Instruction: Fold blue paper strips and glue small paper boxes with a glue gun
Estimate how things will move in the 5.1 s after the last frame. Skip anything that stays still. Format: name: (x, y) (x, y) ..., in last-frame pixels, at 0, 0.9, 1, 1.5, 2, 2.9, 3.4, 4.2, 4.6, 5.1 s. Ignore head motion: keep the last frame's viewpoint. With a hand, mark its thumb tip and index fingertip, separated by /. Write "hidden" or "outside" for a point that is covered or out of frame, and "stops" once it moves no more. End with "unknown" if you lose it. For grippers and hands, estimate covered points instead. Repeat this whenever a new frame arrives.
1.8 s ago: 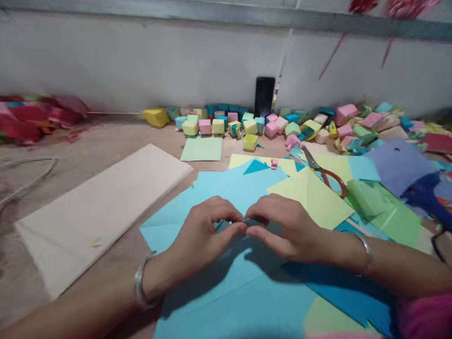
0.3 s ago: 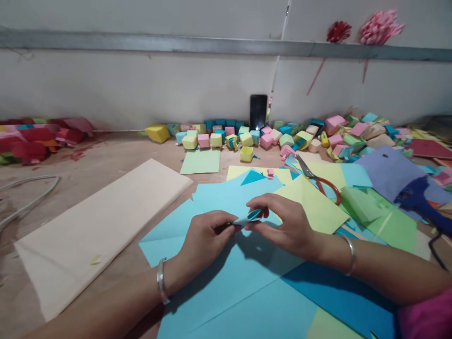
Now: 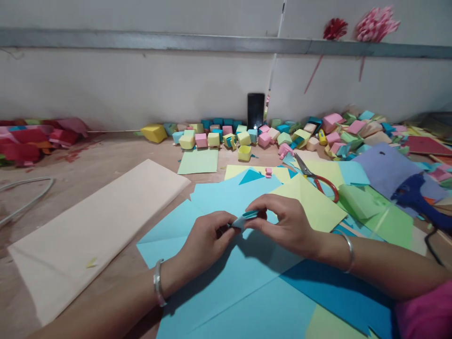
light blue folded paper strip: (244, 220) (240, 223) (239, 220) (241, 214) (239, 217) (243, 208) (244, 201) (240, 217) (241, 225) (243, 223)
left hand: (236, 230)/(240, 234) (240, 234)/(245, 242) (234, 231)/(242, 239) (226, 222)/(235, 216) (230, 227)/(240, 229) (240, 217)/(237, 209) (232, 210)/(232, 205) (237, 220)/(238, 223) (241, 226)/(244, 232) (235, 222)/(233, 231)
right hand: (245, 222)/(248, 218) (252, 218)/(255, 221) (251, 218)/(253, 218) (252, 216)/(250, 217) (251, 215)/(250, 211) (259, 202)/(255, 190) (262, 200)/(256, 188) (246, 220)/(244, 218) (244, 225)/(247, 229) (256, 214)/(253, 221)

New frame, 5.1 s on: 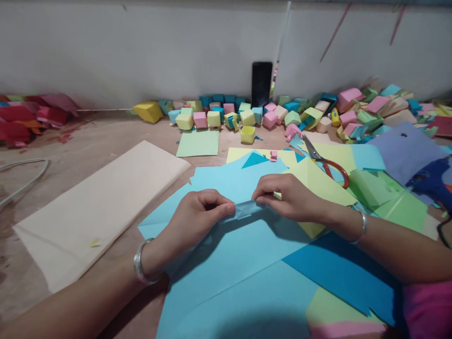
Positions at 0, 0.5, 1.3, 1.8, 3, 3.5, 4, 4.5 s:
light blue folded paper strip: (244, 208) (245, 210) (242, 208) (250, 208) (233, 210) (241, 210) (242, 208) (244, 195)
left hand: (236, 208)/(234, 217) (234, 209)/(238, 208) (233, 213)/(238, 218) (229, 228)/(229, 232) (219, 228)/(229, 236) (212, 227)/(222, 238) (233, 218)/(227, 218) (232, 204)/(231, 211)
right hand: (259, 199)/(256, 206) (262, 201)/(257, 200) (254, 218)/(259, 224) (276, 225)/(276, 230) (241, 248)/(235, 213) (259, 220)/(255, 211) (263, 221)/(266, 221) (263, 195)/(263, 206)

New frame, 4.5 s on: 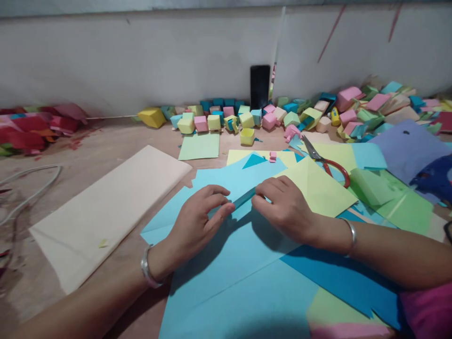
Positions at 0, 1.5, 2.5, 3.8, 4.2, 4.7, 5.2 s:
light blue folded paper strip: (243, 196) (234, 193) (234, 205) (237, 210) (239, 207) stops
left hand: (231, 204)/(231, 212) (223, 205)/(233, 188) (224, 207)/(231, 202) (227, 217)/(224, 227) (228, 221)/(230, 231) (228, 210)/(225, 217) (229, 206)/(228, 203)
right hand: (262, 196)/(262, 206) (249, 201)/(246, 200) (245, 217)/(244, 211) (247, 227)/(247, 231) (251, 222)/(254, 228) (248, 208)/(252, 209) (250, 205)/(252, 204)

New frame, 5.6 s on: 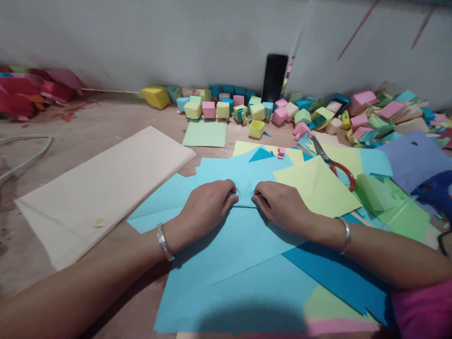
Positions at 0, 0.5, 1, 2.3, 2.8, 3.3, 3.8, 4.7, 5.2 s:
light blue folded paper strip: (244, 197) (243, 195) (244, 196) (236, 187) (230, 203) (239, 201) (244, 199) (242, 200) (244, 192)
left hand: (236, 197)/(232, 196) (230, 193)/(232, 183) (233, 198)/(238, 184) (246, 200)/(248, 189) (248, 204)/(242, 204) (252, 219)/(253, 192) (248, 211)/(251, 186) (246, 203)/(229, 207) (235, 187)/(234, 191)
right hand: (255, 196)/(258, 199) (255, 197)/(259, 198) (254, 198)/(250, 180) (259, 195)/(250, 196) (247, 213)/(242, 215) (251, 211)/(248, 215) (257, 202)/(244, 197) (262, 202)/(248, 199) (256, 197)/(250, 198)

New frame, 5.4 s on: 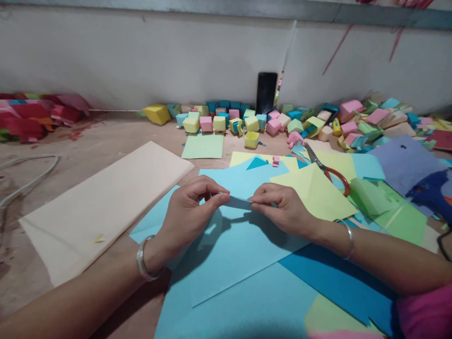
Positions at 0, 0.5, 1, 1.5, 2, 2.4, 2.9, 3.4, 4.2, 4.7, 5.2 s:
light blue folded paper strip: (239, 202) (241, 199) (193, 186) (208, 201) (211, 194) (210, 200) (223, 205) (225, 203) (225, 220) (214, 202) (209, 205)
left hand: (229, 194)/(227, 199) (229, 188)/(228, 188) (212, 189)/(231, 182) (230, 207)/(235, 219) (223, 206)/(235, 212) (218, 201)/(230, 213) (220, 209)/(232, 226) (220, 204)/(224, 218) (223, 211)/(224, 223) (216, 199)/(215, 210) (211, 197)/(210, 209)
right hand: (251, 205)/(245, 207) (255, 202)/(256, 204) (212, 225)/(208, 222) (235, 191)/(211, 193) (231, 186)/(216, 187) (225, 203)/(221, 213) (244, 185)/(251, 195) (244, 188)/(222, 166) (231, 208)/(229, 217) (222, 197)/(222, 200) (224, 196)/(228, 205)

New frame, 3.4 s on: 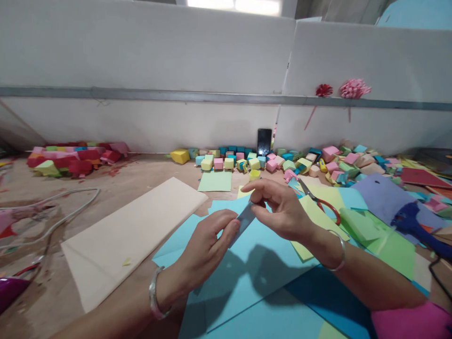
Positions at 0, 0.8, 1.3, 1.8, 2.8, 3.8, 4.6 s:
light blue folded paper strip: (243, 220) (244, 233) (235, 221) (232, 223) (233, 247) (237, 207) (238, 206)
left hand: (240, 221)/(241, 234) (242, 226)/(242, 236) (236, 218)/(235, 227) (233, 217)/(232, 226) (242, 222)/(238, 228) (232, 208)/(229, 201) (230, 206)/(228, 209)
right hand: (255, 209)/(243, 195) (247, 223)/(245, 231) (241, 216)/(240, 220) (242, 216)/(244, 223) (236, 231)/(253, 236) (248, 191)/(244, 194) (251, 194)/(249, 200)

